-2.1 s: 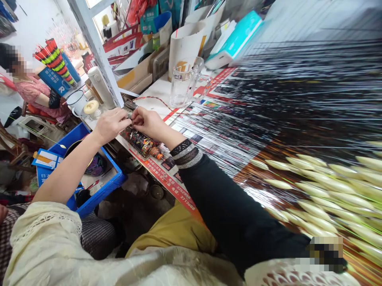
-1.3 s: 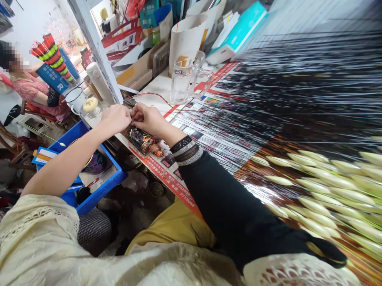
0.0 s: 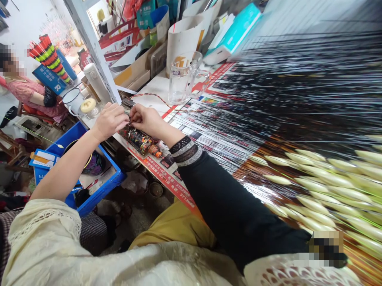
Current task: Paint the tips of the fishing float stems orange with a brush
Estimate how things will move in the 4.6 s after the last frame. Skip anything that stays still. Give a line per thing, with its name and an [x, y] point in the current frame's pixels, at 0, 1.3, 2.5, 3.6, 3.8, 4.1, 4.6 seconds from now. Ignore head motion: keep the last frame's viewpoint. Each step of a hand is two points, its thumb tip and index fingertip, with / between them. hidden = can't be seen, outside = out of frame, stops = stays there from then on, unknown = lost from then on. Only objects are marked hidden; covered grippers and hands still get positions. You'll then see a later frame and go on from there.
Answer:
left hand: [128, 121]/[126, 123] [124, 130]/[125, 130] [129, 122]/[130, 123] [133, 119]/[131, 122] [131, 117]/[128, 121] [131, 118]/[129, 120] [132, 120]/[132, 121]
right hand: [133, 126]/[130, 119] [130, 127]/[129, 123] [133, 123]/[135, 120] [132, 123]/[134, 113] stops

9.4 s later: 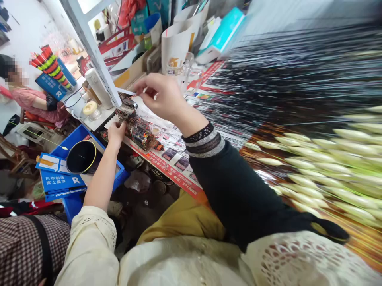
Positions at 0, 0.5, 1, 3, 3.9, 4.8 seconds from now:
right hand: [137, 96]/[133, 94] [172, 120]/[150, 115] [215, 260]/[205, 253] outside outside unknown

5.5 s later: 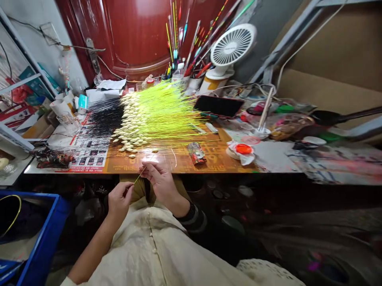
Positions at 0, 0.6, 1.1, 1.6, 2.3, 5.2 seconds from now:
thin yellow brush stick with orange tip: [138, 176] [136, 190] hidden hidden [113, 201] hidden
left hand: [132, 186]/[134, 186] [130, 192]/[131, 187] [121, 208]/[123, 209] [108, 233]/[109, 234] [95, 220]/[95, 222] unknown
right hand: [148, 164]/[143, 163] [155, 153]/[152, 152] unknown

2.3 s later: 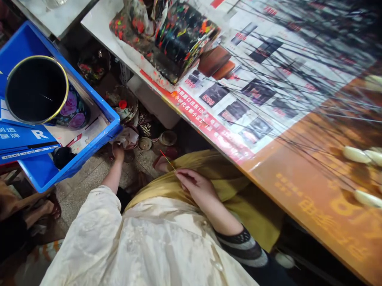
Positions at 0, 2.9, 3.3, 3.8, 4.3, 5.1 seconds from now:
thin yellow brush stick with orange tip: [169, 162] hidden hidden [182, 154] [176, 153] [150, 168]

